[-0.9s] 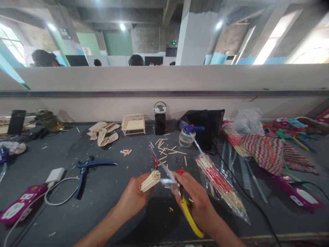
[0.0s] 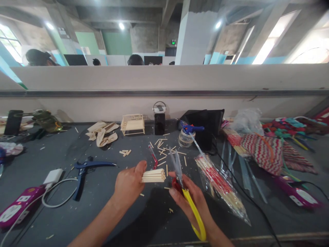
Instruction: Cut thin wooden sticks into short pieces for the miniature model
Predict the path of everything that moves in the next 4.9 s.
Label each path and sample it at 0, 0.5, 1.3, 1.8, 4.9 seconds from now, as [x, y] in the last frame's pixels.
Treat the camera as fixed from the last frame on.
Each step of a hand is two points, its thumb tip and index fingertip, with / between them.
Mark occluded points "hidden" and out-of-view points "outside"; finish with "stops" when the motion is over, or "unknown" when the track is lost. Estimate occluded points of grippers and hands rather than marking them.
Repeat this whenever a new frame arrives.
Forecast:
bundle of thin wooden sticks: [153, 176] [147, 178] [161, 190] [159, 191] [156, 191]
scissors with red and yellow handles: [184, 190] [178, 177] [180, 189] stops
left hand: [139, 174]/[145, 167] [163, 186]/[160, 190] [178, 199]/[170, 199] [164, 183]/[165, 194] unknown
right hand: [173, 189]/[170, 176] [178, 182]/[174, 169] [148, 165]/[147, 161] [146, 153]/[145, 149] [142, 190]/[140, 188]

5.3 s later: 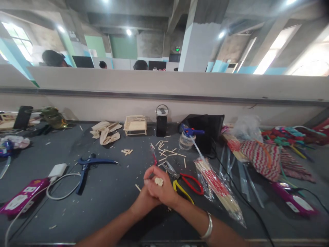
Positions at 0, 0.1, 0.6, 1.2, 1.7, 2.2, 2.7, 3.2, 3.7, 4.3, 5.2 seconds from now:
bundle of thin wooden sticks: [159, 183] [161, 178] [157, 180] [137, 158] [137, 155] [149, 169] [148, 176] [151, 186] [124, 161] [128, 160] [150, 189]
scissors with red and yellow handles: [181, 180] [181, 180] [181, 180] [181, 180] [181, 180] [188, 178] [195, 175] [182, 181] [184, 175] [179, 183] [176, 182]
left hand: [168, 197]/[165, 186] [168, 201]/[165, 192] [169, 191]/[156, 189] [150, 155]/[153, 153] [151, 155]/[154, 154] [162, 173]/[161, 175] [161, 191]/[162, 195] [162, 200]/[163, 204] [139, 159]/[141, 156] [147, 164]/[150, 166] [155, 191]/[160, 192]
right hand: [144, 182]/[146, 180] [146, 176]/[148, 174] [146, 161]/[147, 156] [161, 167]/[161, 162] [161, 179]/[160, 168] unknown

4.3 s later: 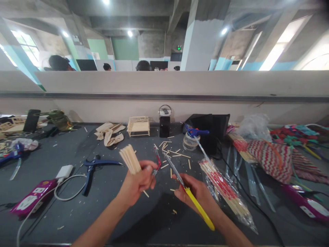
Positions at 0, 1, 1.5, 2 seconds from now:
bundle of thin wooden sticks: [132, 162] [155, 191] [156, 191] [158, 191]
left hand: [151, 166]/[154, 168] [160, 194]/[165, 194] unknown
right hand: [175, 190]/[173, 179] [184, 191]/[173, 167] [188, 191]/[172, 164] [188, 195]/[176, 175]

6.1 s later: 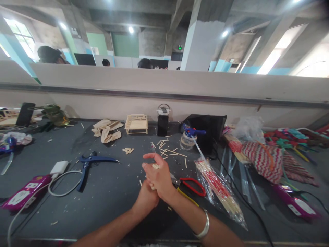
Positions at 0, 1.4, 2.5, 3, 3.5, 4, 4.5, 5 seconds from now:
bundle of thin wooden sticks: [154, 176] [152, 186] [158, 218] [162, 224] [164, 229] [167, 231] [170, 235] [171, 234]
scissors with red and yellow handles: [183, 185] [182, 188] [186, 199] [188, 205] [192, 209] [194, 209] [195, 213] [196, 212]
left hand: [166, 186]/[162, 187] [167, 206]/[166, 210] outside outside outside outside outside outside
right hand: [143, 164]/[144, 159] [193, 198]/[180, 179] [183, 213]/[175, 196] [187, 207]/[169, 196] [197, 208]/[180, 205] [201, 210]/[178, 200] [200, 214]/[178, 205] [200, 211]/[176, 199]

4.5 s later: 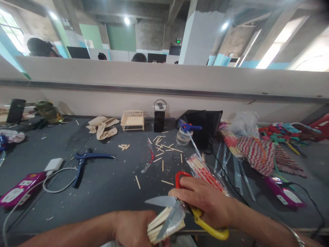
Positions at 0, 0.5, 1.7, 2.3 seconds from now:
bundle of thin wooden sticks: [163, 226] [164, 225] [162, 220] [162, 225]
right hand: [191, 206]/[170, 198] [192, 203]/[169, 193] [186, 202]/[166, 190] [189, 202]/[171, 198]

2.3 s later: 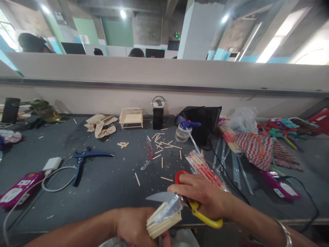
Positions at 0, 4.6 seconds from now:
bundle of thin wooden sticks: [162, 221] [149, 164]
scissors with red and yellow handles: [185, 200] [180, 174]
left hand: outside [158, 164]/[157, 165]
right hand: [188, 198]/[170, 194] [138, 163]/[136, 157]

